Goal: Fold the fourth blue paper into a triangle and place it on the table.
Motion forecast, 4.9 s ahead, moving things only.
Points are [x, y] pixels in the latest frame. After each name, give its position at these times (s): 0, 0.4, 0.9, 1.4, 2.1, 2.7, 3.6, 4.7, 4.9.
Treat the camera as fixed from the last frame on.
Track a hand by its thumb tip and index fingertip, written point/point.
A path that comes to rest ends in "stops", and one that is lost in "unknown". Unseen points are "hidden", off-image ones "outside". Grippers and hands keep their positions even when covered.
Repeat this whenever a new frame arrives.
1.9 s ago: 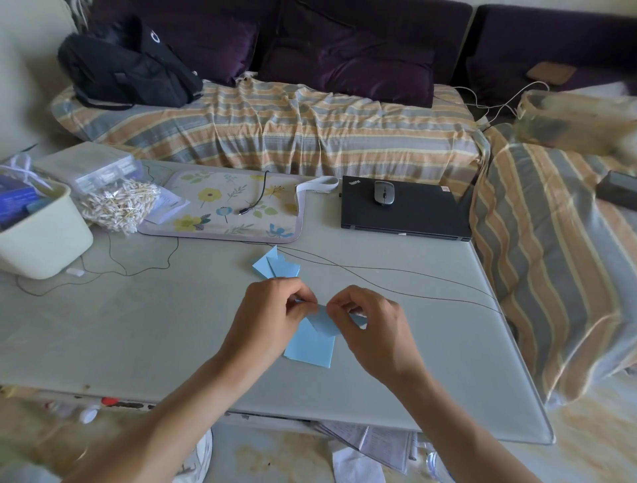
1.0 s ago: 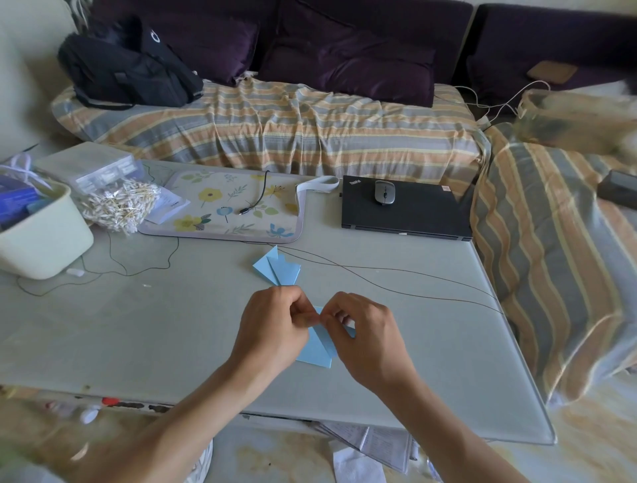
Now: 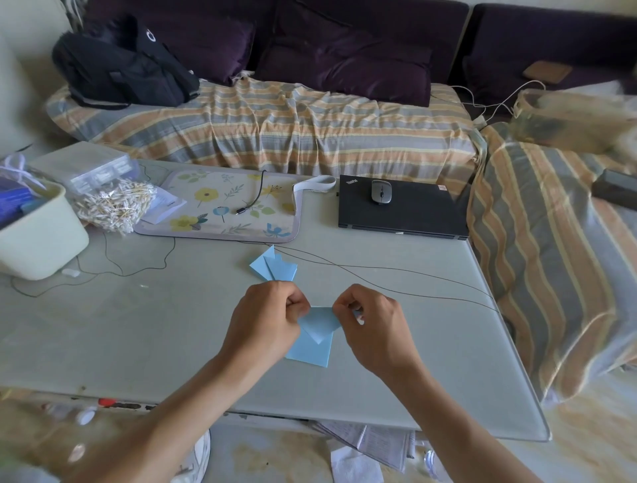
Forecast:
blue paper square: [318, 323] [316, 323] [317, 338] [318, 328] [314, 327] [314, 329] [310, 333] [305, 306] [298, 301]
left hand: [292, 306]/[302, 311] [290, 307]/[298, 313] [314, 317]/[315, 322] [304, 309]/[308, 315] [301, 307]/[305, 314] [304, 308]/[306, 313] [306, 309]/[307, 314] [298, 325]/[301, 337] [289, 320]/[293, 332]
right hand: [344, 306]/[339, 314] [356, 312]/[348, 318] [330, 317]/[324, 321] [347, 306]/[342, 314] [347, 307]/[344, 308] [337, 311]/[336, 317] [329, 317]/[328, 321] [329, 313]/[327, 320] [333, 317]/[328, 319]

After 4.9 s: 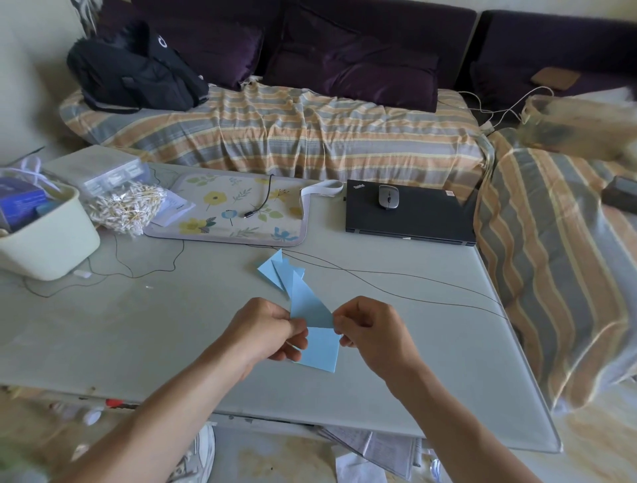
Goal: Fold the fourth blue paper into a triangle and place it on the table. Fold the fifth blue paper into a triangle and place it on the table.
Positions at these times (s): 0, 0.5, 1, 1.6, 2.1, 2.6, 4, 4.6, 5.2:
blue paper square: [307, 306] [296, 298] [276, 275] stops
blue paper square: [320, 349] [320, 349] [320, 349] [310, 336] [306, 330] [310, 318] [316, 332] [302, 318] [308, 326]
left hand: [297, 324]/[301, 336] [271, 334]/[275, 345] [269, 331]/[271, 345] [274, 336]/[273, 349] [282, 333]/[276, 335] [302, 309]/[277, 328] [315, 288]/[314, 300] [317, 316]/[312, 323] [318, 314]/[329, 308]
right hand: [341, 322]/[336, 324] [323, 323]/[314, 326] [310, 315]/[312, 302] [311, 377]/[322, 349] [312, 334]/[312, 318] [309, 333]/[320, 301] [319, 326]/[320, 307] [330, 322]/[322, 311] [332, 314]/[338, 321]

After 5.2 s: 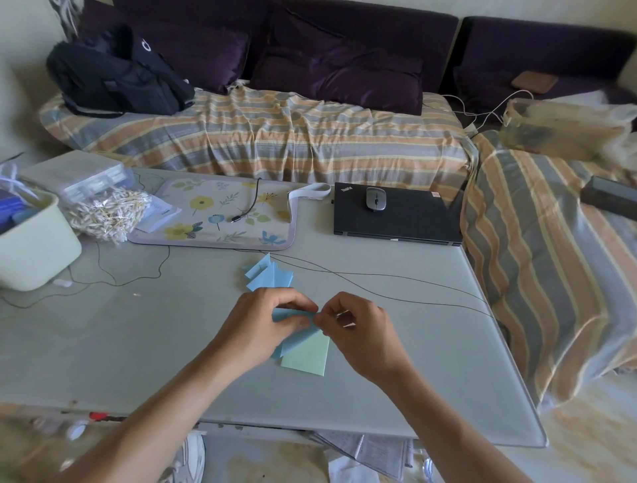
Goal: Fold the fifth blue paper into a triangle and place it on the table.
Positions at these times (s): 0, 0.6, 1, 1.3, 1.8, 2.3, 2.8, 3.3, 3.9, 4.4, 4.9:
blue paper square: [296, 331] [299, 329] [309, 328] [317, 333] [308, 343] [306, 346] [306, 343] [320, 329] [321, 331] [318, 324] [314, 319]
left hand: [306, 318]/[316, 312] [306, 306]/[312, 301] [311, 302]/[316, 295] [311, 303]/[316, 301] [311, 293]/[312, 295] [313, 290]/[313, 291] [311, 290]/[310, 296] [313, 302]/[321, 297] [314, 308]/[324, 303] [307, 300]/[311, 293] [300, 297]/[303, 290]
right hand: [320, 318]/[325, 324] [328, 310]/[327, 313] [324, 302]/[320, 308] [323, 301]/[324, 315] [308, 317]/[312, 330] [303, 318]/[306, 328] [305, 315]/[310, 328] [323, 297]/[323, 313] [342, 283]/[335, 295] [328, 295]/[322, 307] [323, 300]/[319, 312]

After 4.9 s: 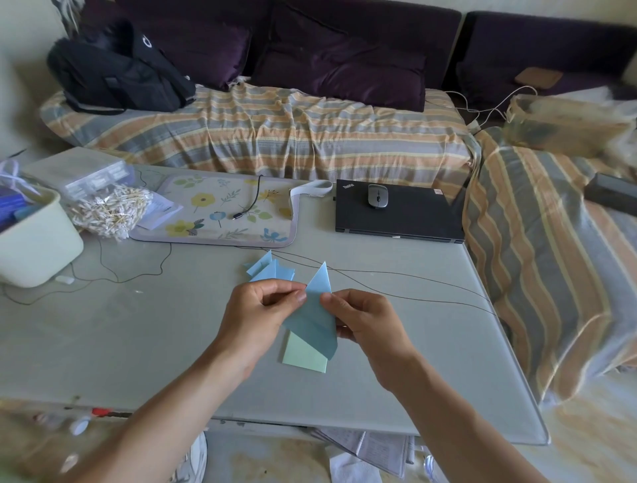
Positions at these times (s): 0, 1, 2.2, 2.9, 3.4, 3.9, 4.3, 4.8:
blue paper square: [316, 316] [297, 309] [320, 349] [320, 314] [321, 320] [324, 321] [325, 312] [326, 313]
left hand: [302, 294]/[305, 287] [287, 281]/[291, 281] [304, 318]/[305, 318] [297, 312]/[296, 308] [291, 306]/[300, 296] [303, 301]/[304, 312] [300, 300]/[301, 307] [300, 300]/[299, 302]
right hand: [325, 297]/[321, 309] [316, 316]/[319, 327] [314, 323]/[314, 326] [326, 314]/[325, 303] [332, 310]/[318, 304] [336, 310]/[316, 296] [337, 306]/[331, 294] [345, 296]/[324, 306]

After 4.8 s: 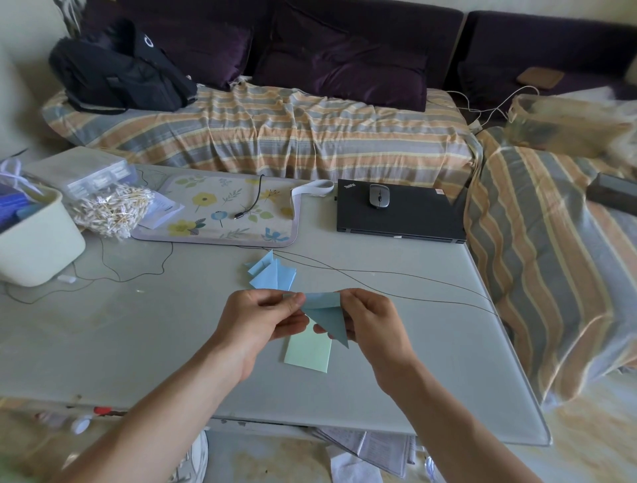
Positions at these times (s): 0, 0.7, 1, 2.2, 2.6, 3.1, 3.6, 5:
blue paper square: [327, 313] [327, 333] [330, 351] [323, 349] [324, 345] [326, 344] [320, 349] [303, 337]
left hand: [301, 299]/[301, 301] [307, 301]/[311, 305] [315, 311]/[316, 316] [307, 309]/[306, 315] [310, 309]/[301, 313] [314, 309]/[313, 311] [308, 305]/[311, 313] [304, 306]/[296, 296]
right hand: [346, 295]/[325, 305] [324, 303]/[321, 315] [320, 314]/[321, 325] [315, 315]/[318, 324] [316, 314]/[318, 322] [318, 312]/[319, 319] [315, 314]/[317, 325] [321, 318]/[319, 327]

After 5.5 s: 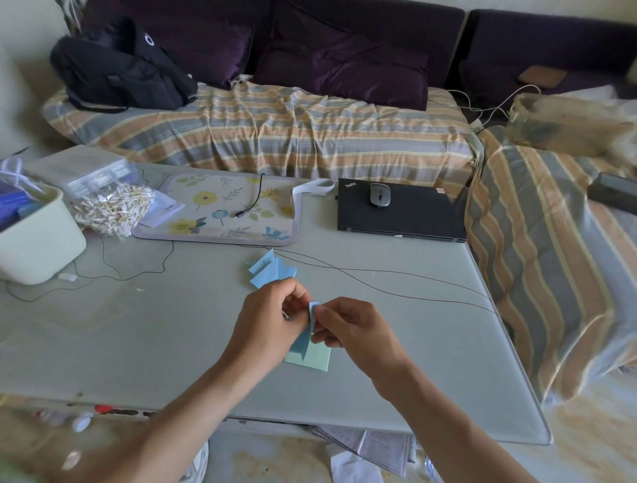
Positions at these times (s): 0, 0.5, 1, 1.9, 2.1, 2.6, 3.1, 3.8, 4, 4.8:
blue paper square: [305, 334] [313, 348] [313, 348] [315, 348] [311, 356] [321, 354] [325, 350] [320, 351] [322, 350] [318, 339]
left hand: [309, 311]/[310, 310] [322, 317]/[309, 306] [306, 316]/[306, 318] [304, 321]/[311, 317] [306, 316]/[309, 323] [296, 323]/[310, 330] [302, 312]/[313, 326] [310, 311]/[304, 318] [307, 312]/[304, 317] [279, 314]/[294, 321]
right hand: [318, 306]/[313, 324] [325, 320]/[309, 309] [332, 322]/[323, 320] [320, 319]/[325, 328] [318, 325]/[326, 331] [317, 323]/[316, 326] [318, 320]/[311, 319] [312, 311]/[317, 328] [319, 319]/[318, 329] [318, 317]/[326, 330]

